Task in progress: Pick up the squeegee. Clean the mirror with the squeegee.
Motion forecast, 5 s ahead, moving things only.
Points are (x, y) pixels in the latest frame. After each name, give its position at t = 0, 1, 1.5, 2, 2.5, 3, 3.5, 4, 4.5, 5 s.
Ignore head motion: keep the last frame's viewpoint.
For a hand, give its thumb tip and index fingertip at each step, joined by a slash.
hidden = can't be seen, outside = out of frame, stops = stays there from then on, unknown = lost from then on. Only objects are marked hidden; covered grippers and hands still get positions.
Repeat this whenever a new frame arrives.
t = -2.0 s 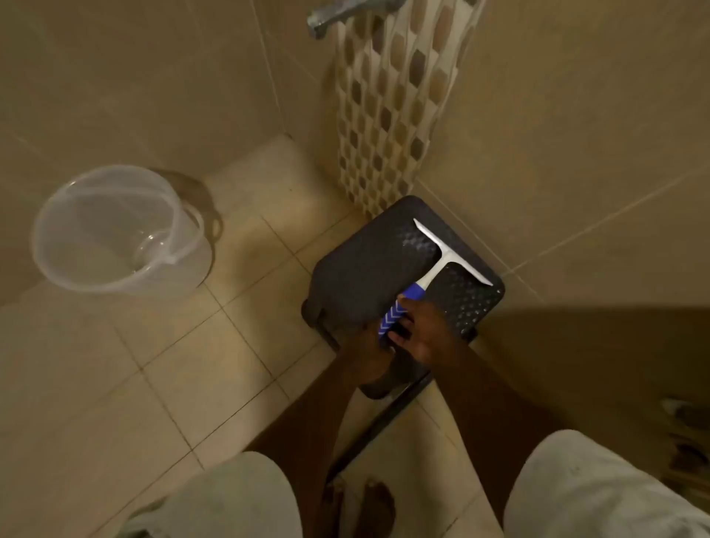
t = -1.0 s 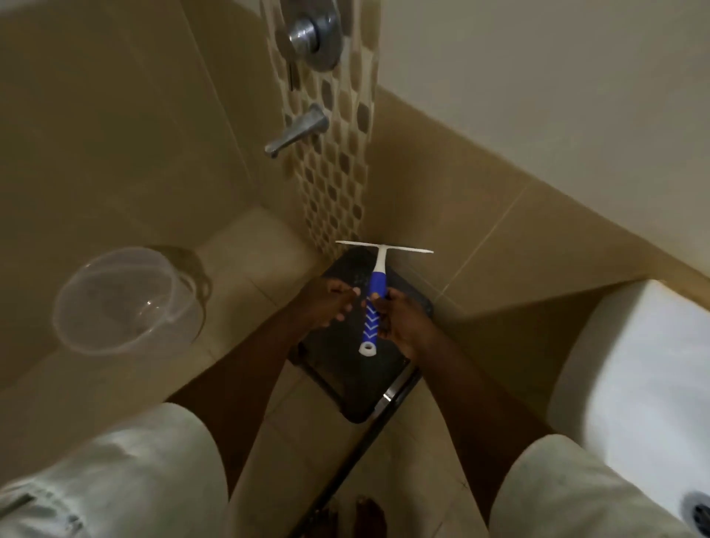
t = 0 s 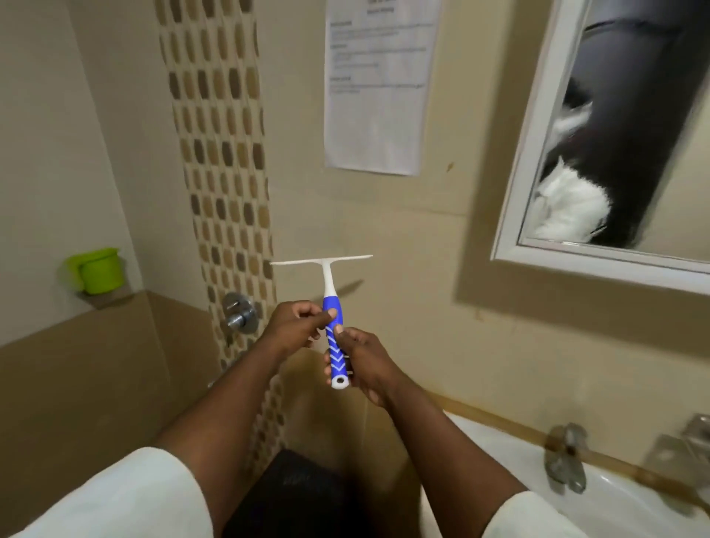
white squeegee with blue handle: (331, 297) (429, 165) (547, 94) outside outside outside outside outside outside outside
left hand: (334, 312)/(327, 325) (429, 191)/(424, 204) (540, 121)/(532, 138) outside outside outside outside outside (607, 25)/outside (593, 80)/(573, 13)
right hand: (333, 327)/(325, 344) (440, 212)/(417, 235) (547, 155)/(518, 174) outside outside outside outside outside outside/(696, 8) (700, 63)/(660, 92)

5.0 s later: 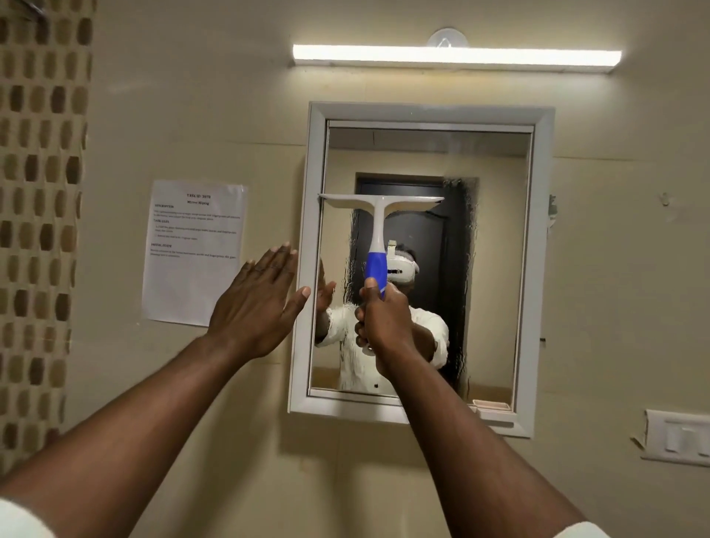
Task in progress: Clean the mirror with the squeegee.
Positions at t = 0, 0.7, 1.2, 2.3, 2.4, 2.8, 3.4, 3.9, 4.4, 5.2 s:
white squeegee with blue handle: (377, 253) (371, 347) (365, 432) (382, 393) (397, 334) (435, 193) (432, 181) (423, 244) (411, 360) (419, 490)
left hand: (305, 286)/(292, 243) (296, 341)/(287, 301) (280, 376)/(271, 337) (278, 360)/(271, 318) (291, 329)/(285, 289) (332, 228)/(324, 184) (329, 230)/(324, 186) (338, 272)/(331, 231) (326, 343)/(319, 301) (341, 431)/(335, 382)
right hand: (369, 278)/(362, 289) (359, 375)/(354, 391) (354, 469)/(349, 489) (376, 426)/(364, 450) (392, 362)/(379, 381) (430, 217)/(417, 231) (425, 206)/(412, 220) (420, 268)/(407, 283) (406, 387)/(395, 405) (412, 524)/outside

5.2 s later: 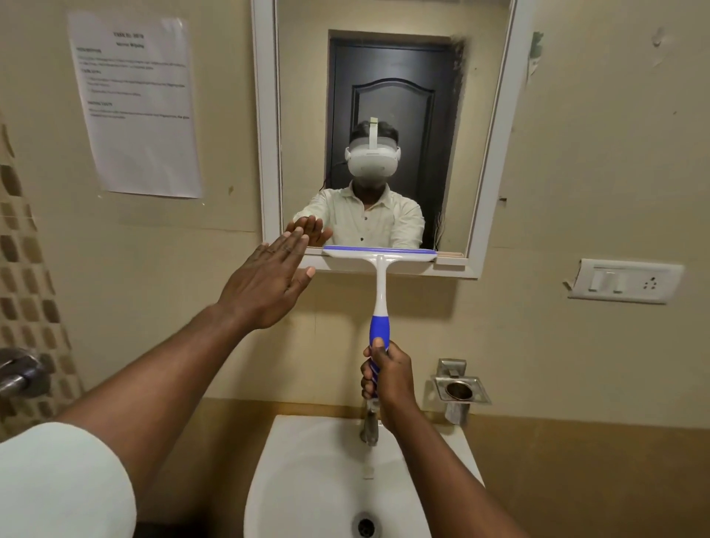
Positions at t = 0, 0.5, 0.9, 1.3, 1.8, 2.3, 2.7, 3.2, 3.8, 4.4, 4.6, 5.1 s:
white squeegee with blue handle: (380, 314) (412, 172) (452, 9) outside (450, 46) (434, 187) (420, 289) (418, 315) (437, 211) outside outside outside
left hand: (311, 268)/(305, 231) (314, 182)/(307, 137) (333, 92)/(329, 32) (332, 77)/(329, 16) (340, 110)/(335, 57) (337, 186)/(332, 147) (332, 250)/(329, 214) (325, 272)/(319, 237) (325, 197)/(323, 151) (355, 88)/(357, 23) (352, 87)/(358, 22) (353, 103)/(363, 42)
right hand: (374, 337)/(364, 357) (412, 195)/(393, 215) (448, 37)/(426, 66) (454, 24)/(428, 55) (448, 73)/(426, 94) (431, 207)/(412, 220) (417, 304)/(407, 325) (415, 332)/(403, 351) (435, 230)/(418, 254) (475, 3)/(447, 44) (474, 15)/(448, 50) (473, 20)/(451, 52)

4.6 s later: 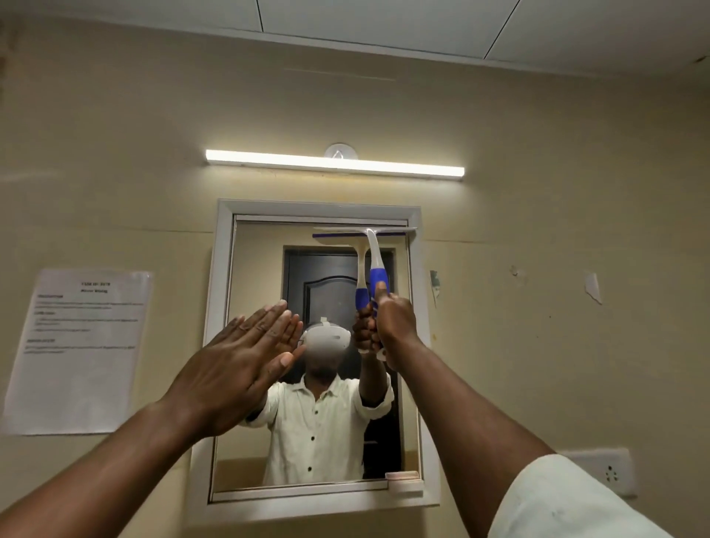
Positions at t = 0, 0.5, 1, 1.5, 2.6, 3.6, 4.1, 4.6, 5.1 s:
white squeegee with blue handle: (377, 270) (376, 270) (381, 338) (398, 455) (397, 534) (291, 265) (309, 266) (404, 258) (474, 256)
left hand: (282, 356)/(288, 304) (284, 365)/(292, 317) (295, 402)/(298, 348) (316, 471)/(321, 412) (263, 508)/(263, 441) (202, 341)/(200, 293) (230, 350)/(225, 304) (316, 364)/(312, 318) (386, 356)/(380, 311)
right hand: (378, 283)/(364, 302) (379, 284)/(367, 302) (383, 356)/(368, 374) (396, 478)/(387, 513) outside (319, 278)/(317, 260) (332, 274)/(329, 261) (424, 267)/(420, 249) (491, 265)/(488, 254)

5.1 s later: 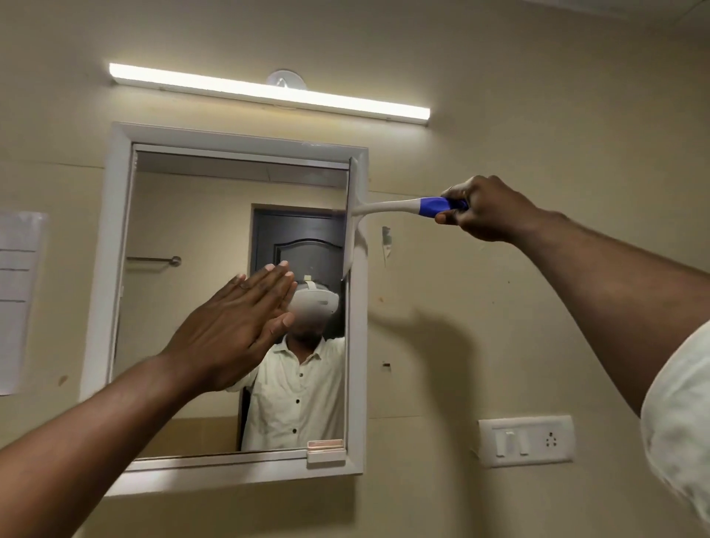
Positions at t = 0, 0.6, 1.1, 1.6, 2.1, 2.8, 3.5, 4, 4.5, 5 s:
white squeegee with blue handle: (418, 206) (422, 212) (313, 215) (181, 296) (206, 315) (345, 339) (426, 350) (324, 357) (179, 389) (210, 396)
left hand: (284, 317)/(290, 264) (327, 331)/(333, 280) (162, 353)/(170, 288) outside (4, 392)/(18, 333) (213, 397)/(219, 342) (258, 413)/(261, 355) (110, 408)/(117, 348) outside outside
right hand: (436, 216)/(435, 205) (442, 223)/(444, 216) (343, 230)/(344, 217) (205, 303)/(214, 285) (223, 326)/(233, 306) (360, 350)/(364, 332) (444, 363)/(444, 346) (342, 372)/(347, 351) (191, 404)/(208, 376) (221, 415)/(233, 383)

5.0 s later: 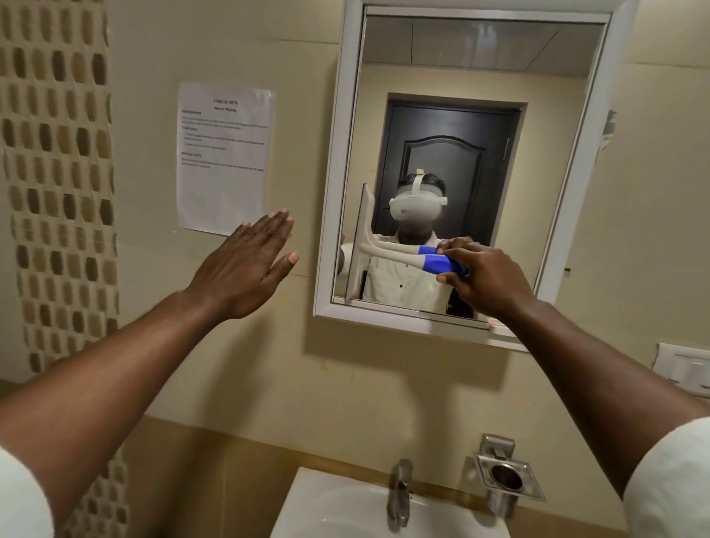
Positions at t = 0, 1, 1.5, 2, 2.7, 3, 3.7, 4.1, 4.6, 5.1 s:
white squeegee with blue handle: (423, 262) (607, 285) (648, 288) (644, 292) (641, 221) (597, 135) (540, 80) (541, 100) (527, 174) (503, 277)
left hand: (293, 254)/(289, 213) (471, 277)/(467, 231) (493, 280)/(490, 232) (488, 281)/(486, 233) (483, 251)/(485, 204) (462, 206)/(467, 156) (427, 196)/(437, 149) (426, 198)/(431, 153) (418, 224)/(416, 181) (449, 292)/(448, 291)
right hand: (435, 278)/(440, 255) (635, 299)/(636, 283) (678, 302)/(679, 283) (672, 307)/(679, 291) (647, 248)/(658, 253) (585, 161)/(593, 169) (521, 99)/(530, 109) (521, 121)/(531, 126) (508, 195)/(516, 198) (484, 297)/(488, 294)

